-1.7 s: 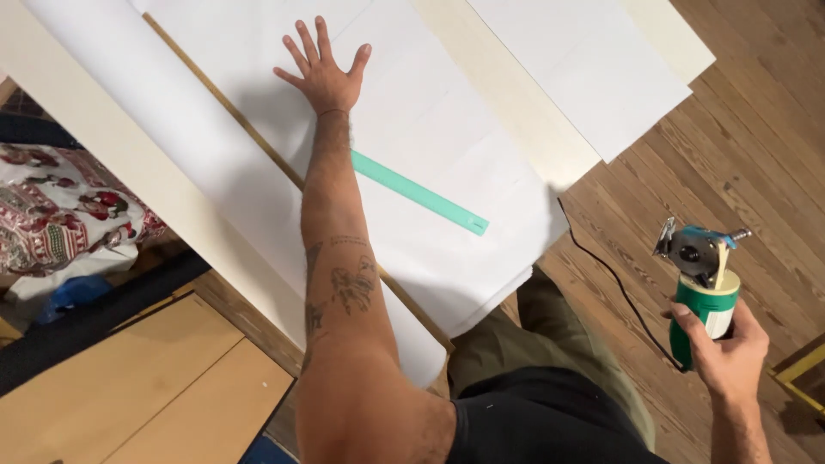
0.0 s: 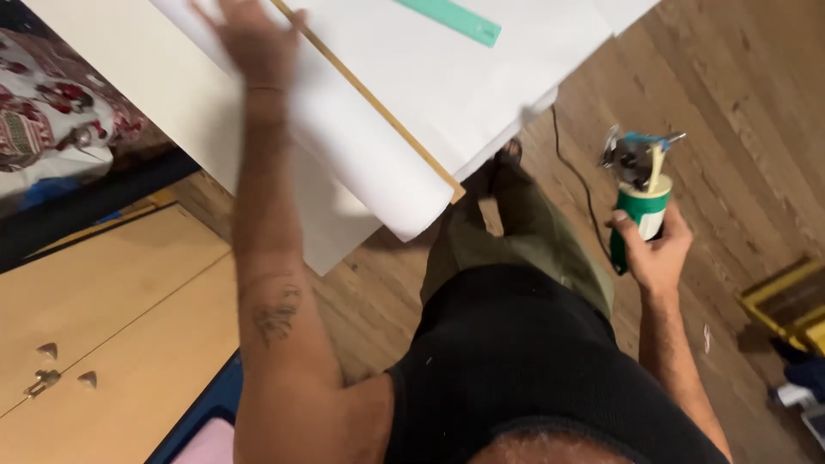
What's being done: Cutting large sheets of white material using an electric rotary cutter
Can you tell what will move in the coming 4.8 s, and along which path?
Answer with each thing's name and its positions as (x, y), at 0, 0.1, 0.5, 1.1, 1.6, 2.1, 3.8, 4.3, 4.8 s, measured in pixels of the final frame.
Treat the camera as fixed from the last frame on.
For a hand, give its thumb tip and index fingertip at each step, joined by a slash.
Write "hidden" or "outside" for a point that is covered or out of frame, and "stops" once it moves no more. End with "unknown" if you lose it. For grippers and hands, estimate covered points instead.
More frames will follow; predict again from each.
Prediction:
green electric rotary cutter: (642, 206) (631, 206) (648, 217) (733, 165) (595, 192) (508, 224) hidden hidden (502, 117)
green plastic ruler: (432, 6) (432, 6) (339, 74) (214, 165) (239, 195) (247, 208) stops
roll of white material: (294, 93) (306, 104) (306, 104) (306, 104) (306, 104) (305, 135) outside stops
left hand: (304, 12)/outside (346, 9)/(314, 2) unknown
right hand: (622, 215)/(635, 214) (613, 214)/(630, 219) (627, 230)/(649, 228) (709, 178)/(715, 170) (580, 207)/(598, 214) (495, 241)/(521, 247) unknown

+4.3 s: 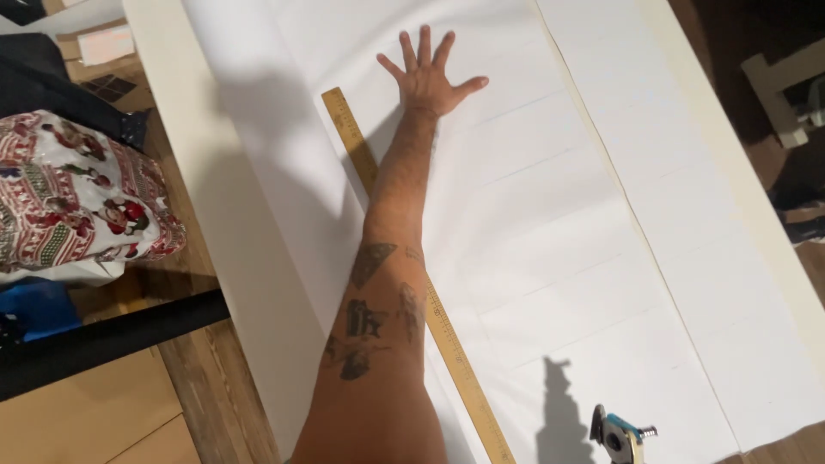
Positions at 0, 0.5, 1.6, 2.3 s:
green electric rotary cutter: hidden outside (643, 463) outside
roll of white material: (303, 193) (303, 193) (421, 397) (423, 437)
left hand: (486, 79)/(450, 31) (467, 114)/(448, 71) (468, 460)/(399, 441) outside

